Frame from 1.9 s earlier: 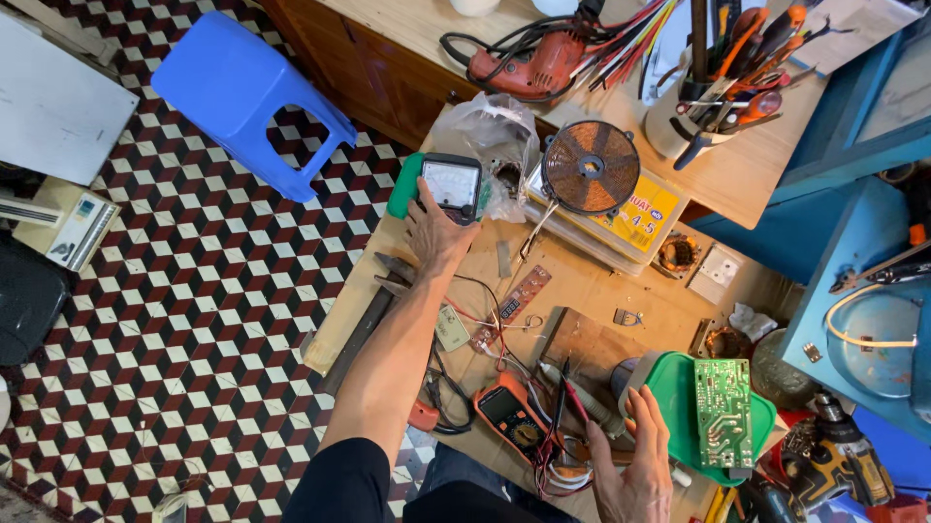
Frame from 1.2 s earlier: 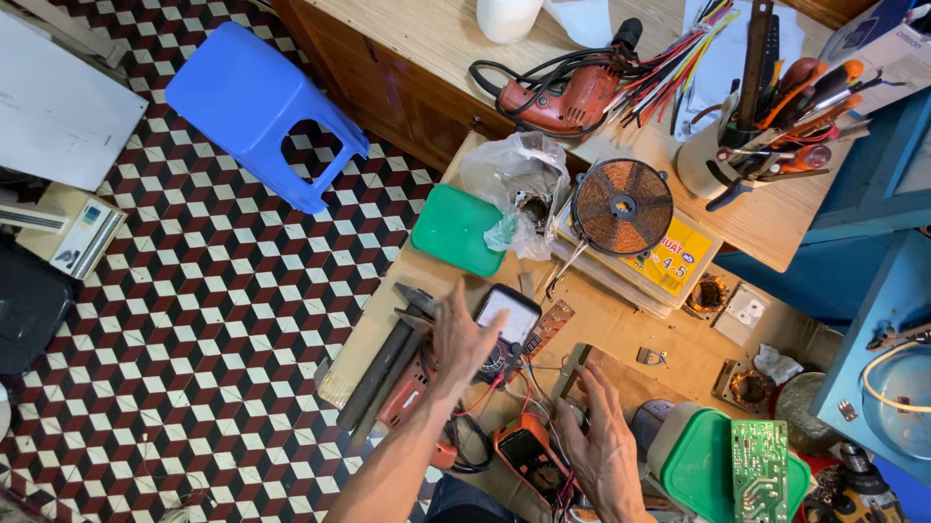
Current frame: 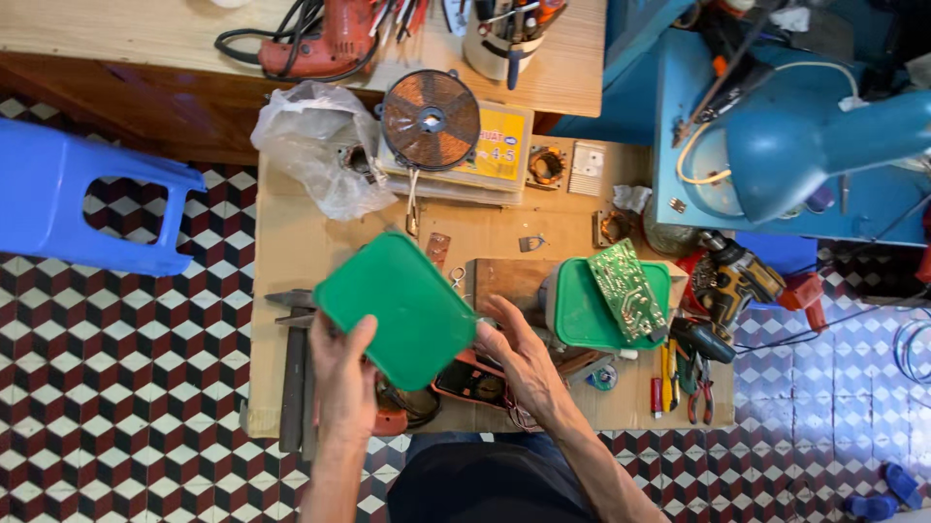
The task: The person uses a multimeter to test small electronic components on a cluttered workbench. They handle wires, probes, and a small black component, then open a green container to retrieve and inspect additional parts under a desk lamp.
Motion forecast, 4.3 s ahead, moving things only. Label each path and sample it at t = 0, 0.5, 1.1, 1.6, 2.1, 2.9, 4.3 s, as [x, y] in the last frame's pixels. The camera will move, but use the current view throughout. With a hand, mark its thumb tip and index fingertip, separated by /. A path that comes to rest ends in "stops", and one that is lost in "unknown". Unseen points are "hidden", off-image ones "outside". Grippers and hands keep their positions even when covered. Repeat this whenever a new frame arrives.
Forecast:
green plastic lid: [394, 309] [674, 368] [798, 330] [818, 323] [810, 341] [797, 354] [768, 329]
white plastic parts container: [394, 312] [541, 304] [596, 281] [596, 284] [601, 283] [611, 289] [603, 276]
green circuit board: [626, 291] [635, 265] [747, 150] [723, 151] [720, 208] [698, 288] [692, 342]
left hand: [368, 325]/[334, 298] [549, 327]/[502, 279] [625, 322]/[582, 293] [632, 321]/[600, 301] [641, 328]/[577, 290] [617, 321]/[584, 292] [529, 304]/[550, 285]
right hand: [487, 333]/[489, 305] [647, 312]/[700, 268] [771, 193]/[814, 146] [736, 175]/[791, 127] [735, 225]/[791, 173] [744, 278]/[745, 270] [589, 315]/[600, 269]

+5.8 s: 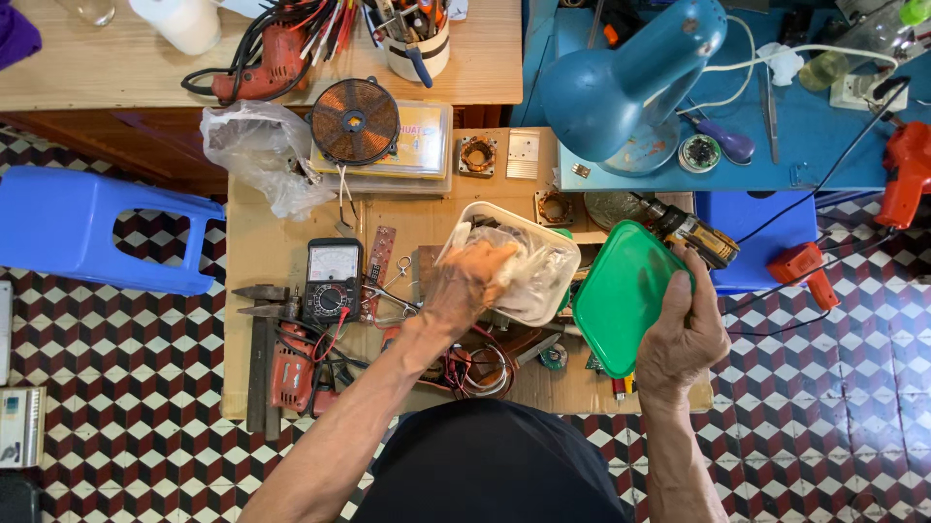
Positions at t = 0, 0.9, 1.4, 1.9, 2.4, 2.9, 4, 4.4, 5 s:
green plastic lid: [628, 298] [628, 327] [616, 330] [563, 389] [511, 384] [556, 391] [587, 369] [620, 360] [367, 355]
small clear plastic bag of parts: [524, 272] [531, 249] [448, 189] [358, 233] [408, 220] [402, 242] stops
left hand: [510, 284]/[518, 246] [507, 219]/[510, 217] [394, 170]/[401, 174] [327, 227]/[336, 217] [403, 214]/[393, 205] [500, 276]/[499, 238] [505, 258]/[509, 263] [492, 254]/[493, 246] [339, 328]/[346, 330]
right hand: [681, 275]/[688, 250] [682, 295]/[683, 273] [665, 296]/[663, 281] [590, 367]/[594, 349] [530, 371]/[537, 352] [569, 345]/[566, 324] [596, 324]/[590, 306] [671, 305]/[663, 285] [507, 263]/[513, 254]

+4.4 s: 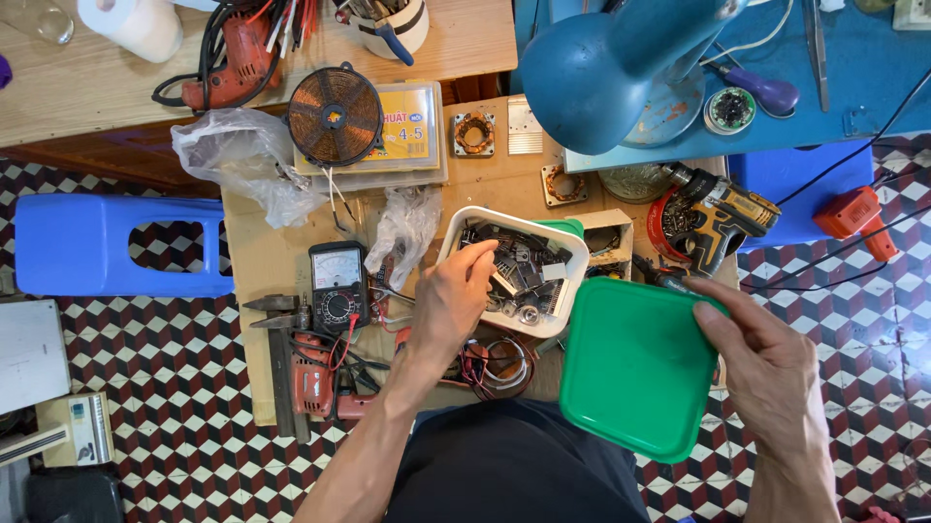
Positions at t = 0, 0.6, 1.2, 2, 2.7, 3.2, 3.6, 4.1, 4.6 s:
green plastic lid: [640, 368] [378, 357] [393, 314] stops
left hand: [488, 254]/[490, 242] [339, 335]/[349, 333] [403, 307]/[407, 289] [484, 270]/[495, 257] [524, 298]/[517, 273] [496, 276]/[495, 259] [494, 293]/[487, 279] [454, 263]/[458, 245] [424, 297]/[420, 277]
right hand: [699, 308]/[689, 282] [508, 259]/[515, 248] [531, 259]/[524, 270] [498, 317]/[498, 294] [568, 277]/[571, 254] [568, 275]/[573, 249] [567, 277]/[571, 251] [567, 280]/[579, 248] [500, 290]/[497, 273]

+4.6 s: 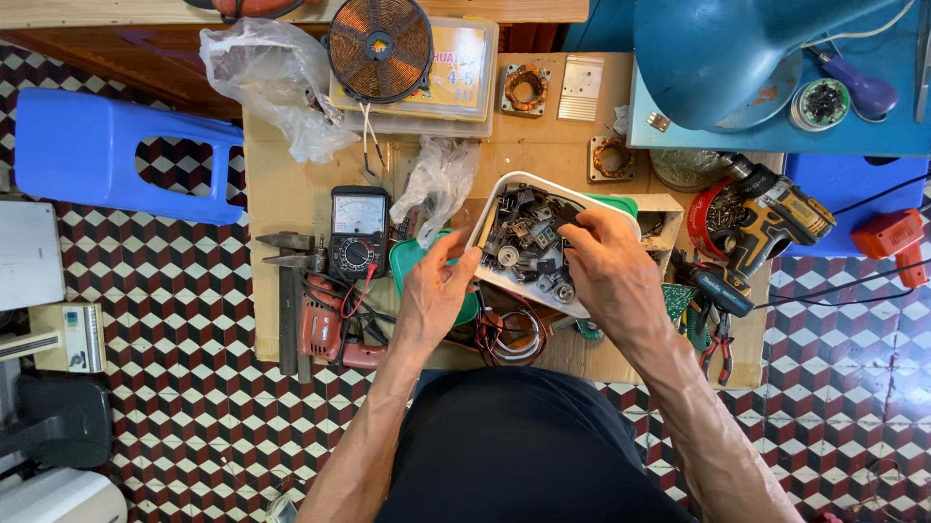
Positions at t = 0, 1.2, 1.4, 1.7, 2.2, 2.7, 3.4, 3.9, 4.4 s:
small black electronic component: hidden [567, 234] [625, 156] [651, 93] [627, 87] stops
left hand: [476, 254]/[467, 232] [522, 231]/[514, 203] [612, 174]/[611, 152] [638, 100]/[637, 82] [626, 73]/[632, 55] [624, 69]/[631, 61] [627, 77]/[631, 67] [625, 58]/[623, 64] [619, 49]/[612, 75]
right hand: [562, 253]/[561, 236] [595, 216]/[598, 196] [643, 165]/[647, 151] [675, 106]/[667, 93] [658, 97]/[643, 89] [648, 101]/[629, 98] [653, 96]/[632, 95] [644, 96]/[623, 95] [654, 87]/[630, 83]

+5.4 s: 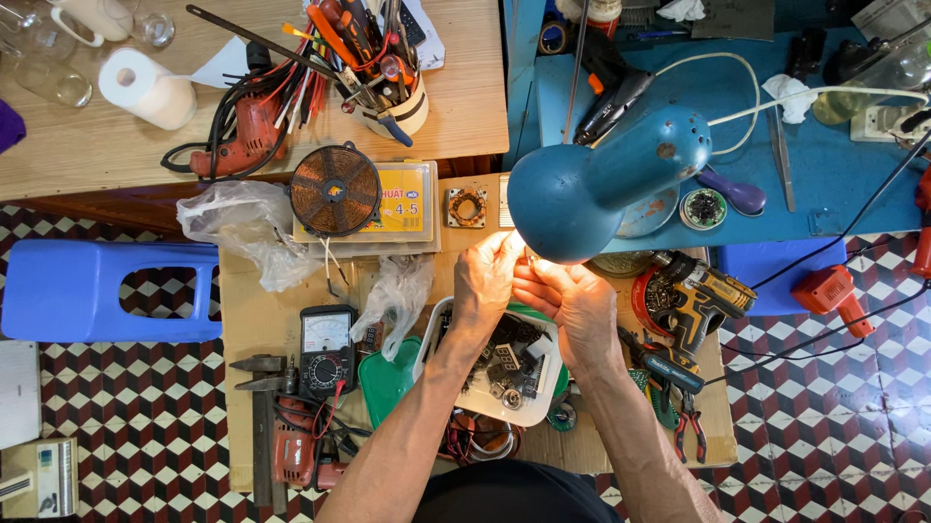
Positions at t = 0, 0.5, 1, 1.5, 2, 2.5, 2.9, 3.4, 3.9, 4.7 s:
left hand: [518, 232]/[524, 241] [528, 245]/[537, 236] [522, 254]/[532, 231] [520, 256]/[529, 228] [520, 254]/[529, 228] [520, 256]/[528, 227] [520, 256]/[528, 227] [520, 256]/[528, 227] [518, 258]/[527, 228] [414, 384]/[422, 360]
right hand: [543, 260]/[530, 254] [550, 252]/[537, 249] [544, 252]/[532, 246] [541, 253]/[528, 247] [540, 255]/[528, 249] [540, 254]/[527, 248] [539, 255]/[528, 249] [537, 255]/[527, 250] [538, 257]/[527, 250] [444, 399]/[438, 379]

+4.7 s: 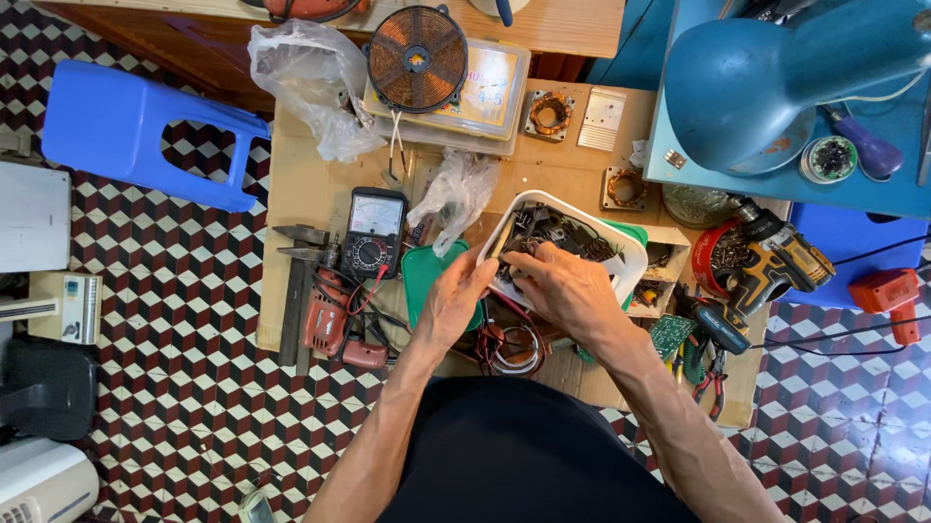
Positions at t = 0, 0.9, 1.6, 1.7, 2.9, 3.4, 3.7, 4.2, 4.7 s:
left hand: [489, 263]/[493, 244] [477, 256]/[488, 249] [476, 255]/[488, 248] [474, 253]/[487, 246] [569, 262]/[574, 230] [581, 257]/[590, 219] [587, 253]/[588, 217] [585, 252]/[594, 220] [560, 233]/[564, 216]
right hand: [518, 283]/[513, 262] [533, 280]/[543, 280] [499, 285]/[496, 265] [510, 286]/[505, 265] [608, 250]/[594, 239] [607, 250]/[609, 224] [611, 242]/[618, 212] [618, 235]/[624, 201] [657, 237]/[636, 224]

